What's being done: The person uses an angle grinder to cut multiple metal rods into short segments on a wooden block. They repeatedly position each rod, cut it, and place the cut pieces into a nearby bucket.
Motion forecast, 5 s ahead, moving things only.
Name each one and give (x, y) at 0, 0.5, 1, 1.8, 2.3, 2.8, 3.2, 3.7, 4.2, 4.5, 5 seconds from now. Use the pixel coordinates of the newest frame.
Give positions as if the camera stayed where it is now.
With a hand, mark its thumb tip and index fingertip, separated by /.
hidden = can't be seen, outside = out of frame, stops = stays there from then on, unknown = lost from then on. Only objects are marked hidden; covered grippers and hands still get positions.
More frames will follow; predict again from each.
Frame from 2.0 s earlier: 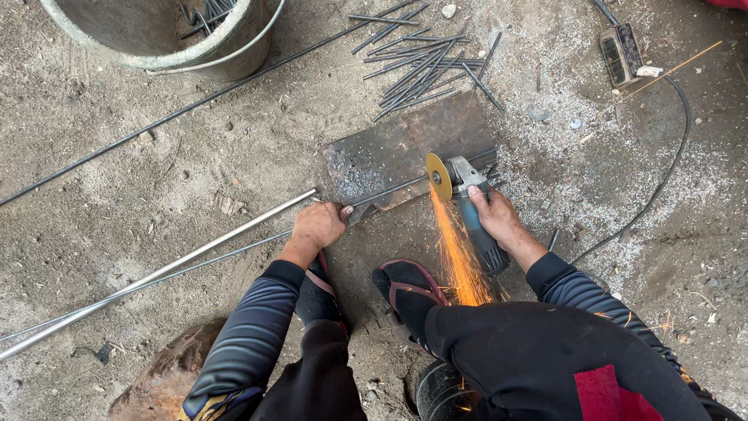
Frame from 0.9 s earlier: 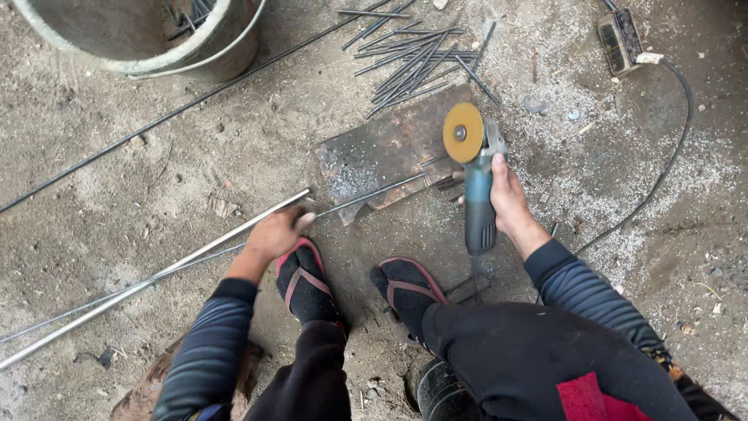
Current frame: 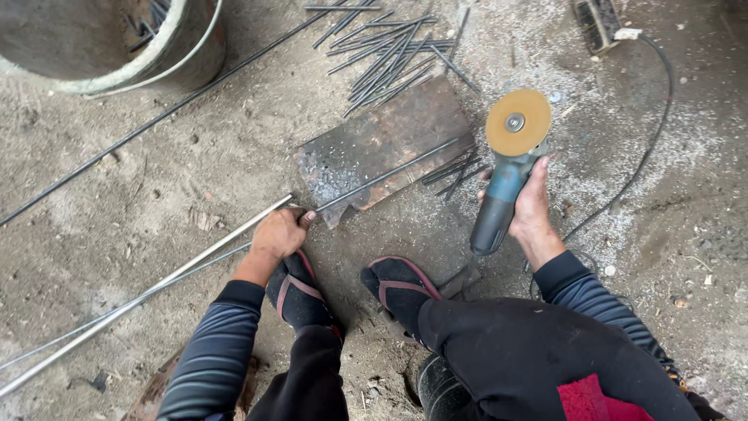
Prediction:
angle grinder with yellow disc: (507, 175) (510, 191) (513, 195) (511, 194) (508, 194) (470, 211) (457, 217) (458, 208) (456, 204) stops
long thin steel rod: (240, 249) (248, 241) (251, 242) (253, 242) (254, 243) (254, 242) (253, 245) (248, 248) stops
right hand: (552, 156)/(499, 155) (556, 178)/(502, 178) (557, 180)/(503, 184) (551, 179)/(501, 184) (549, 176)/(498, 181) (477, 195)/(470, 192) (456, 199)/(459, 197) (459, 191)/(458, 196) (458, 187)/(460, 192) stops

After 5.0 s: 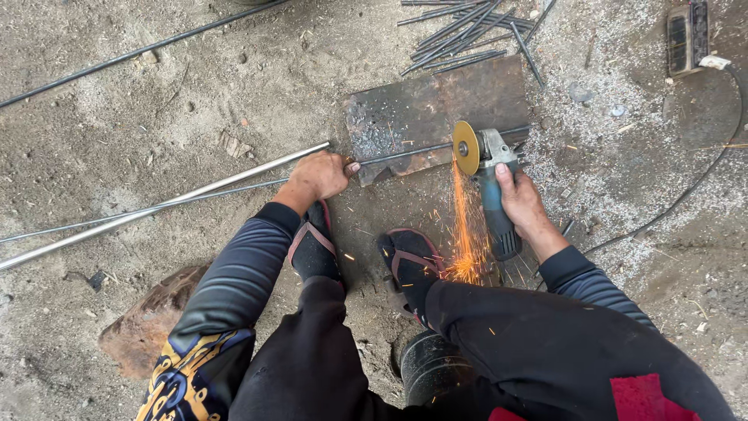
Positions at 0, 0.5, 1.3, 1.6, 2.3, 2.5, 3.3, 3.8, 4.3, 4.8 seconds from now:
angle grinder with yellow disc: (492, 185) (492, 184) (492, 182) (492, 180) (549, 175) (586, 180) (571, 179) (572, 169) (580, 179) (580, 179)
long thin steel rod: (267, 184) (270, 184) (266, 183) (266, 182) (271, 181) (294, 170) (281, 160) (292, 166) (213, 210) (213, 210)
bunch of short steel rod pieces: (512, 152) (512, 152) (512, 152) (512, 152) (512, 152) (512, 152) (512, 152) (512, 152) (493, 162) (515, 182)
left hand: (357, 166)/(348, 169) (358, 166)/(350, 169) (359, 163)/(352, 165) (359, 162)/(352, 163) (346, 164)/(335, 152) (334, 163)/(326, 139) (374, 169)/(374, 142) (380, 174)/(384, 146) (378, 199)/(383, 154) (439, 308)/(415, 240)
right hand: (500, 166)/(496, 176) (500, 164)/(496, 168) (503, 163)/(494, 172) (502, 160)/(497, 168) (588, 170)/(542, 171) (622, 184)/(567, 181) (547, 198)/(537, 202) (523, 201)/(541, 210) (486, 186)/(484, 155) (497, 188)/(499, 173)

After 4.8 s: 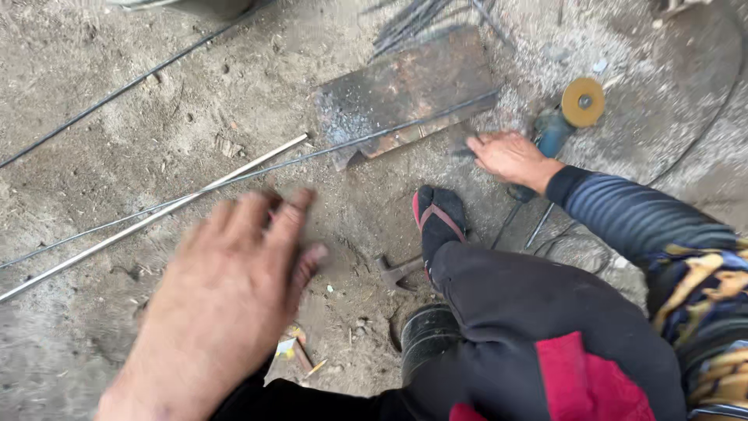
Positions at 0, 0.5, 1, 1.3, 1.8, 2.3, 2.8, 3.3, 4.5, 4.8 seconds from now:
bunch of short steel rod pieces: (473, 147) (454, 111) (434, 71) outside hidden hidden hidden hidden hidden hidden
bunch of short steel rod pieces: (409, 23) (409, 23) (409, 23) (409, 23) (409, 23) (432, 33) (401, 7) outside hidden hidden
bunch of short steel rod pieces: hidden hidden hidden hidden outside outside (514, 0) outside hidden hidden
left hand: (315, 251)/(297, 191) (425, 282)/(424, 220) (397, 145)/(368, 102) (360, 68)/(314, 47) (411, 41)/(394, 23) (412, 63)/(399, 27) (375, 25)/(368, 18) outside (331, 53)/outside (377, 96)/(354, 52)
right hand: (474, 160)/(475, 145) (473, 125)/(465, 110) (423, 62)/(425, 71) outside (449, 90)/(462, 67) (471, 89)/(477, 72) (501, 42)/(513, 34) (494, 8)/(492, 0) outside outside

